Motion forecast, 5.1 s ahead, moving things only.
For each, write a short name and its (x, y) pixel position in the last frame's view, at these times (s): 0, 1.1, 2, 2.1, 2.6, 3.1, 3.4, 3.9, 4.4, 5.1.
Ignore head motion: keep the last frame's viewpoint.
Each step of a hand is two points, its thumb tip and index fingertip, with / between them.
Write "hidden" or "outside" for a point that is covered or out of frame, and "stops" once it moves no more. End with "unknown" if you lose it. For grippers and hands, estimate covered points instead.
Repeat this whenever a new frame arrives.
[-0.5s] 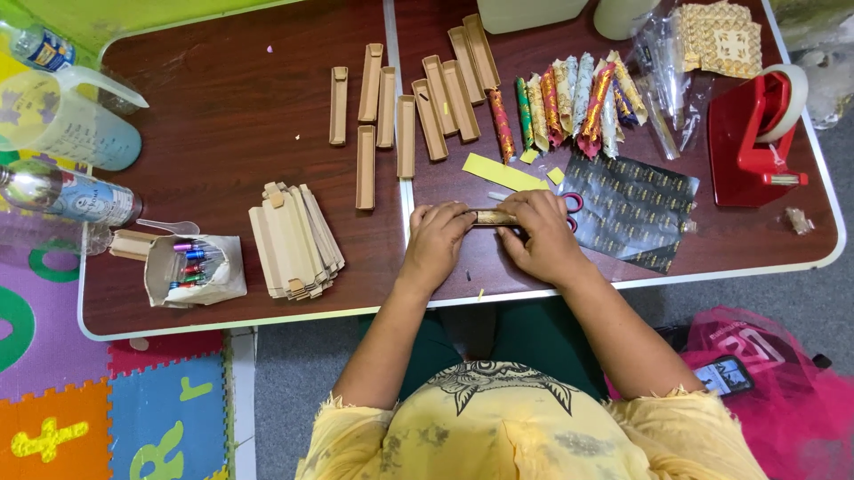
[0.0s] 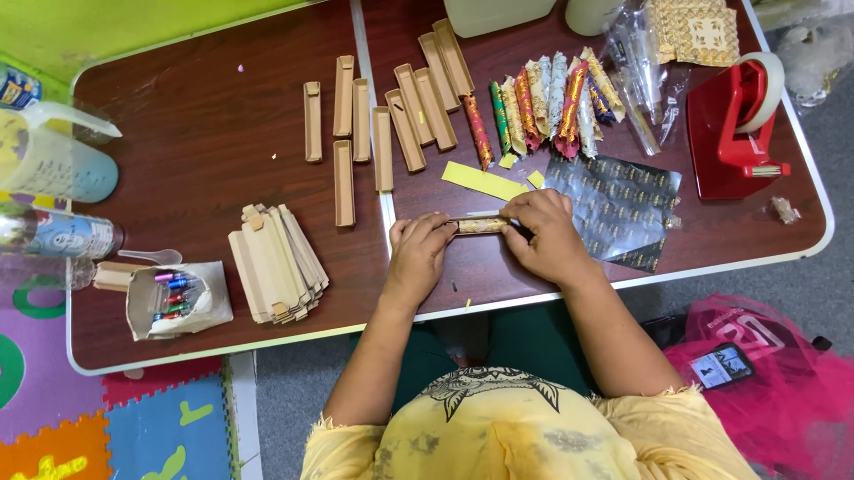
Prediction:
right hand: (505, 228)/(503, 217) (498, 226)/(500, 224) (500, 226)/(500, 218) (501, 225)/(499, 219) (498, 223)/(497, 219) (499, 223)/(498, 219) (499, 222)/(496, 218) (483, 236)/(477, 226) (472, 246)/(464, 235) (472, 246)/(462, 237)

